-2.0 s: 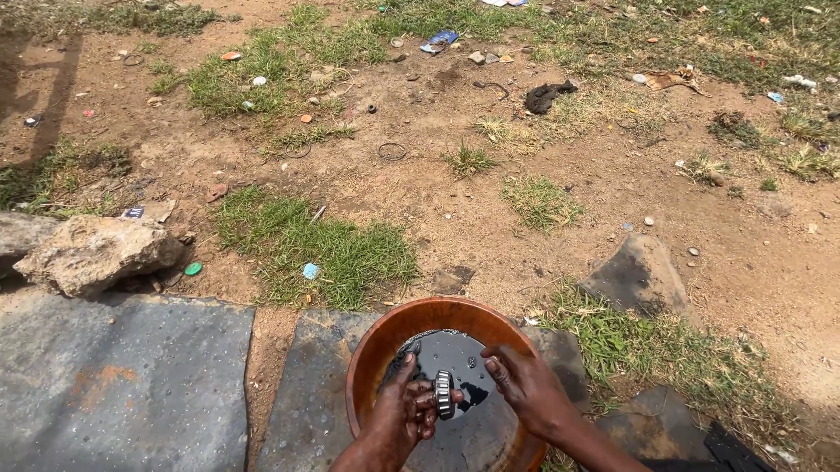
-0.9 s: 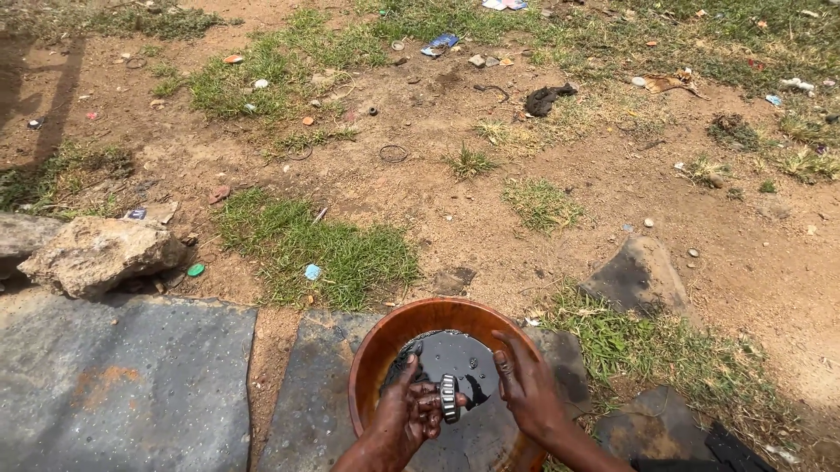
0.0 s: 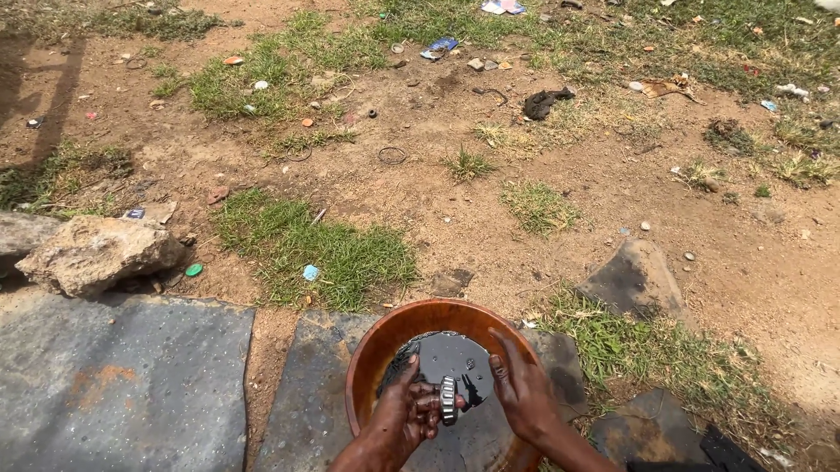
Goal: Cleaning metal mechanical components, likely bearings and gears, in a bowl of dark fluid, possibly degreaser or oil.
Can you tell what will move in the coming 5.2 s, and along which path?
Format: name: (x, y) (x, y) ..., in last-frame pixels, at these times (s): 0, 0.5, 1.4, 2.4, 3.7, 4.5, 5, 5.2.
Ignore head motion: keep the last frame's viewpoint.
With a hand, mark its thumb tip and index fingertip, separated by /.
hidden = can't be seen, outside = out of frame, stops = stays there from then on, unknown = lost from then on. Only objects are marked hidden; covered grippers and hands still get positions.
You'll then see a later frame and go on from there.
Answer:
silver tapered roller bearing: (449, 400) (453, 398) (465, 420) (466, 414) (447, 416) (446, 396) (450, 395) (435, 394)
left hand: (414, 357)/(444, 387) (413, 353)/(440, 386) (428, 364)/(446, 400) (435, 379)/(458, 389) (418, 375)/(438, 395) (402, 353)/(446, 383) (396, 345)/(442, 372) (383, 346)/(437, 380)
right hand: (494, 357)/(500, 330) (462, 435)/(446, 398) (469, 435)/(450, 398) (476, 440)/(460, 398) (456, 442)/(448, 390) (473, 418)/(449, 405) (515, 358)/(508, 407) (481, 385)/(491, 389)

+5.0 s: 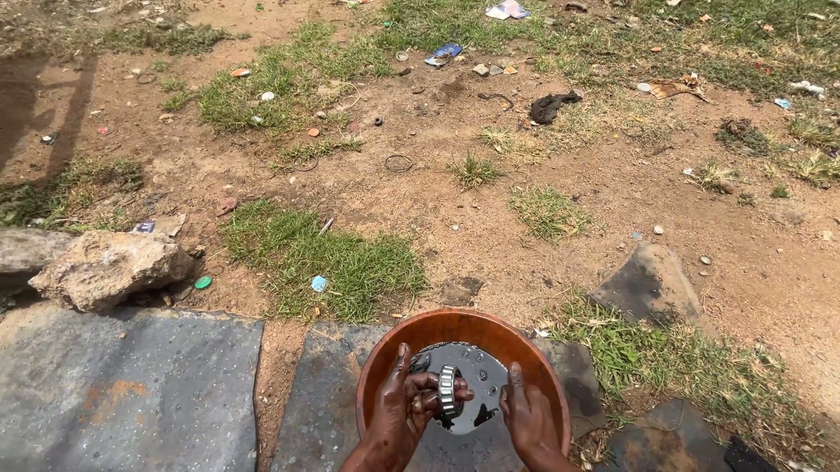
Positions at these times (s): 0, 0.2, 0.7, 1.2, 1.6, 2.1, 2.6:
left hand: (394, 341)/(440, 368) (380, 343)/(434, 376) (382, 338)/(435, 374) (386, 332)/(440, 371) (393, 332)/(439, 386) (403, 333)/(455, 388) (389, 328)/(440, 379)
right hand: (513, 354)/(505, 402) (478, 381)/(488, 385) (478, 383)/(463, 407) (460, 417)/(435, 398) (470, 424)/(441, 427) (519, 352)/(518, 386) (529, 361)/(541, 403)

